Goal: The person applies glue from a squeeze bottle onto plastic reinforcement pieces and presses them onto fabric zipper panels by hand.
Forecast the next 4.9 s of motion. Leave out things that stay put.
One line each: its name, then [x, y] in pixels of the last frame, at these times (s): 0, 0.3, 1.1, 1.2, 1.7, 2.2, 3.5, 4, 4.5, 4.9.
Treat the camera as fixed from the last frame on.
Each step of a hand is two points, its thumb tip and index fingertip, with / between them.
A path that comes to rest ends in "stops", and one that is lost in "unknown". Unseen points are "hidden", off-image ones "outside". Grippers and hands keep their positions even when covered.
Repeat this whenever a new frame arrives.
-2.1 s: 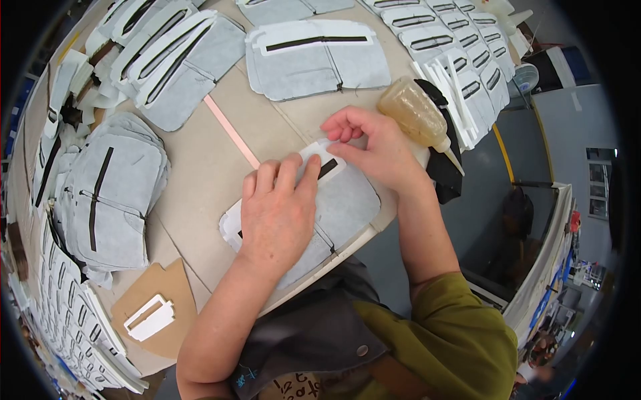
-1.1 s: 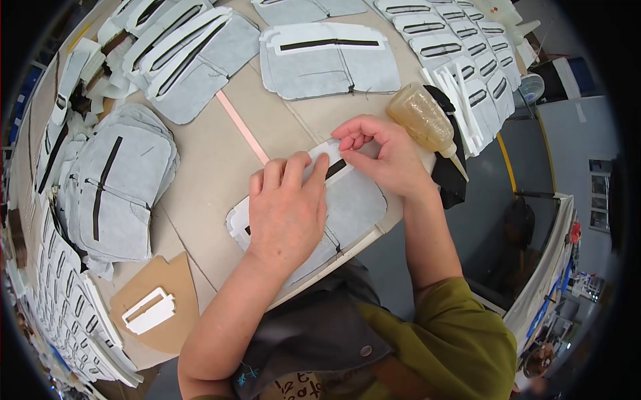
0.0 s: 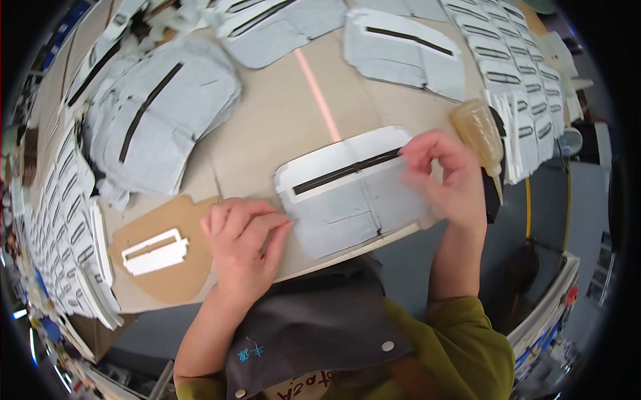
left hand: [282, 225]/[283, 214] [290, 227]/[291, 209] [289, 227]/[287, 208] [290, 227]/[288, 207] [288, 226]/[285, 205] [322, 213]/[324, 181] [337, 196]/[345, 160] [338, 194]/[345, 159] [353, 189]/[363, 157] [366, 185]/[379, 152]
right hand: [399, 179]/[402, 154] [336, 195]/[337, 186] [295, 174]/[297, 174] [295, 173]/[296, 173] [348, 154]/[344, 143] [338, 154]/[337, 151] [365, 143]/[366, 138] [383, 143]/[382, 135] [380, 146]/[382, 141] [399, 138]/[399, 132]

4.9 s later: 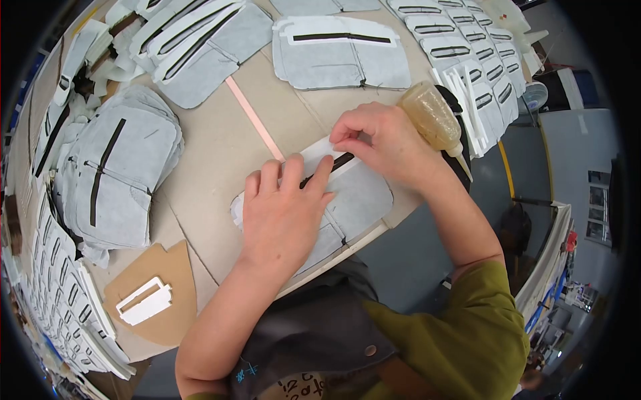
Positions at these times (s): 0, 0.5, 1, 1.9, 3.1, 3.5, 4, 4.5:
left hand: [321, 199]/[326, 164] [309, 212]/[310, 176] [296, 225]/[295, 195] [287, 235]/[290, 202] [271, 254]/[264, 226] [265, 258]/[252, 236] stops
right hand: [344, 145]/[342, 138] [348, 144]/[348, 139] [302, 172]/[299, 167] [319, 172]/[316, 167] [309, 193]/[311, 193] [308, 194]/[310, 193] [280, 201]/[278, 195] [248, 195]/[246, 194]

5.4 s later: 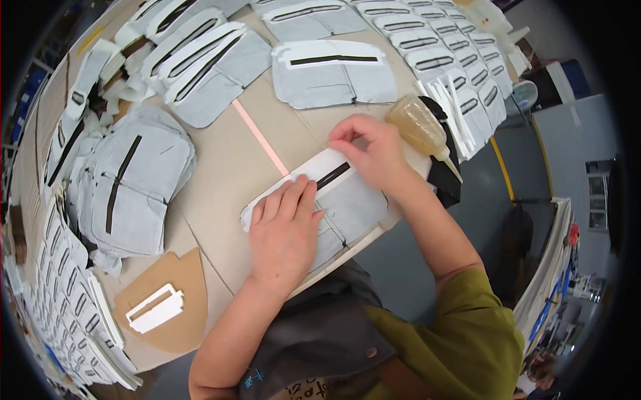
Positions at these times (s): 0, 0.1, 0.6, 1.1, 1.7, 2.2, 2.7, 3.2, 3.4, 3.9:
left hand: [316, 217]/[312, 186] [316, 215]/[312, 184] [323, 202]/[325, 173] [314, 198]/[323, 175] [300, 215]/[319, 190] [300, 242]/[302, 211] [304, 240]/[303, 208] [280, 260]/[270, 231] [262, 258]/[253, 233] [266, 237]/[242, 200]
right hand: [335, 146]/[337, 140] [346, 146]/[349, 139] [346, 157]/[347, 152] [357, 164]/[358, 159] [357, 168]/[359, 165] [338, 185]/[346, 172] [322, 193]/[332, 193] [318, 196]/[327, 197] [350, 171]/[356, 163] [347, 180]/[358, 159]

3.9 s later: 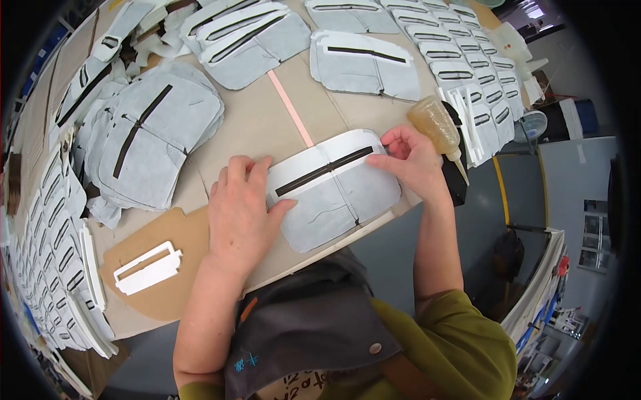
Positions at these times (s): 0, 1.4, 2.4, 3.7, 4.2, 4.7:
grey zipper panel with white reinforcement: [335, 189] [331, 183] [300, 223] [294, 223] [293, 223] [328, 119]
left hand: [283, 204]/[266, 162] [308, 152]/[302, 151] [273, 215]/[274, 193] [289, 254]/[286, 219] [265, 259]/[251, 228] [263, 263]/[249, 238]
right hand: [368, 161]/[380, 144] [355, 128]/[351, 117] [326, 186]/[320, 169] [323, 186]/[316, 170] [324, 187]/[318, 170] [367, 81]/[362, 67]

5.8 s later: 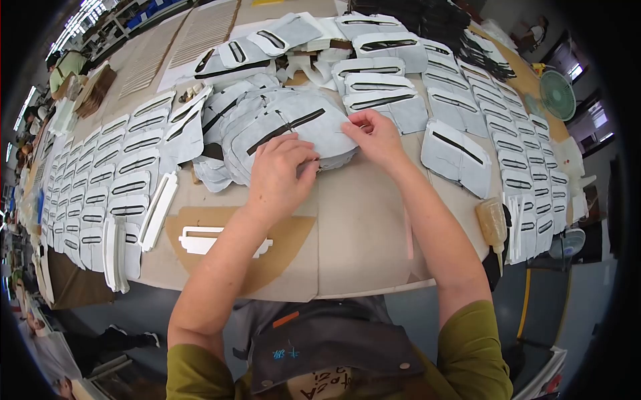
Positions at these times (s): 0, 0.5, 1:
plain grey zipper panel: [295, 137] [367, 201] [369, 234]
left hand: [312, 166]/[312, 155] [368, 239]/[377, 228] [369, 272]/[380, 262]
right hand: [342, 126]/[348, 120] [401, 135]/[377, 149] [405, 218]/[406, 193]

